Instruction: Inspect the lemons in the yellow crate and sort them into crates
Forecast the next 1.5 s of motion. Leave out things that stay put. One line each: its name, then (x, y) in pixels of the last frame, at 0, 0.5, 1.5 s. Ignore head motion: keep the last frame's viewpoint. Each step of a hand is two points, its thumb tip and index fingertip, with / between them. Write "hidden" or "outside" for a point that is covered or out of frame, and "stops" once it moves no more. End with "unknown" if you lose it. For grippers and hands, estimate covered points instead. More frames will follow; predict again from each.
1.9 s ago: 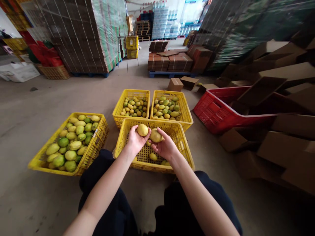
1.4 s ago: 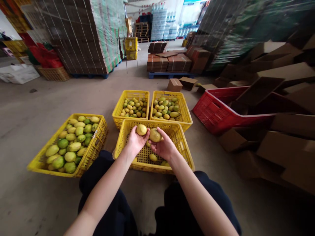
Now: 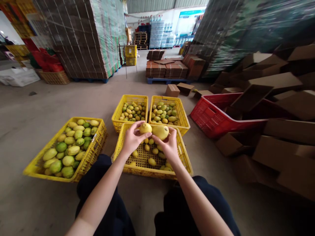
small round yellow lemon: (145, 129) (146, 129) (151, 175)
large yellow lemon: (160, 132) (160, 130) (184, 137)
left hand: (150, 134)/(145, 122) (141, 125)/(145, 124) (154, 168)/(157, 171)
right hand: (154, 137)/(164, 129) (164, 131)/(162, 128) (191, 129)/(182, 128)

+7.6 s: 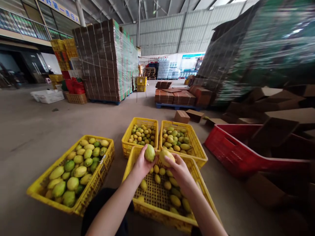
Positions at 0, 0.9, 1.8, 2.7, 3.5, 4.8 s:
large yellow lemon: (167, 158) (179, 152) (178, 159) (168, 156) (164, 150) (141, 148)
large green lemon: (150, 153) (166, 154) (165, 155) (154, 153) (155, 155) (161, 157)
left hand: (147, 145)/(152, 147) (174, 157)/(169, 149) (158, 145)/(169, 149) (151, 145)/(158, 146) (151, 146)/(157, 147) (136, 142)/(142, 143)
right hand: (165, 156)/(166, 155) (185, 144)/(178, 145) (190, 153)/(177, 153) (169, 150)/(167, 150) (161, 149)/(163, 143) (152, 159)/(161, 148)

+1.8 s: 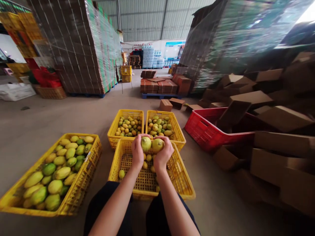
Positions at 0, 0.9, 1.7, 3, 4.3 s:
large yellow lemon: (157, 145) (150, 143) (146, 138) (124, 140) (131, 142)
large green lemon: (146, 144) (137, 142) (138, 144) (142, 145) (143, 143)
left hand: (139, 134)/(149, 137) (134, 135)/(140, 135) (134, 136)/(139, 136) (119, 134)/(125, 134) (126, 136)/(131, 136)
right hand: (167, 138)/(156, 140) (151, 137)/(149, 138) (143, 138)/(146, 131) (134, 148)/(143, 137) (137, 148)/(140, 136)

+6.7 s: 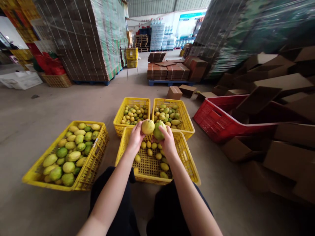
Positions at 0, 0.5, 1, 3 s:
large yellow lemon: (148, 127) (146, 129) (144, 126) (140, 133)
right hand: (159, 126)/(160, 126) (158, 126)/(155, 129) (166, 127)/(160, 127) unknown

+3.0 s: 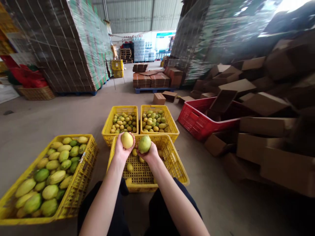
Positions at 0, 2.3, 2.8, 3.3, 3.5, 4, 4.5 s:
left hand: (124, 132)/(127, 132) (123, 136)/(125, 132) (122, 134)/(124, 133) (122, 137)/(125, 134) (120, 136)/(123, 134) (124, 136)/(128, 133) (125, 133)/(134, 135)

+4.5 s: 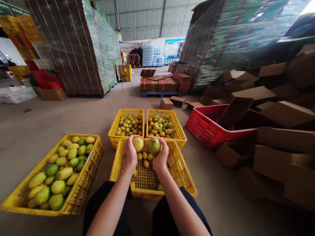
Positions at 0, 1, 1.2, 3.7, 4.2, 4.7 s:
large green lemon: (155, 146) (153, 144) (154, 145) (166, 139) hidden hidden
left hand: (132, 136)/(141, 139) (135, 136)/(139, 136) (133, 136)/(138, 136) (115, 173)/(115, 167) (113, 180)/(112, 175) unknown
right hand: (160, 139)/(154, 140) (155, 138)/(151, 139) (157, 138)/(153, 139) (174, 138)/(172, 140) unknown

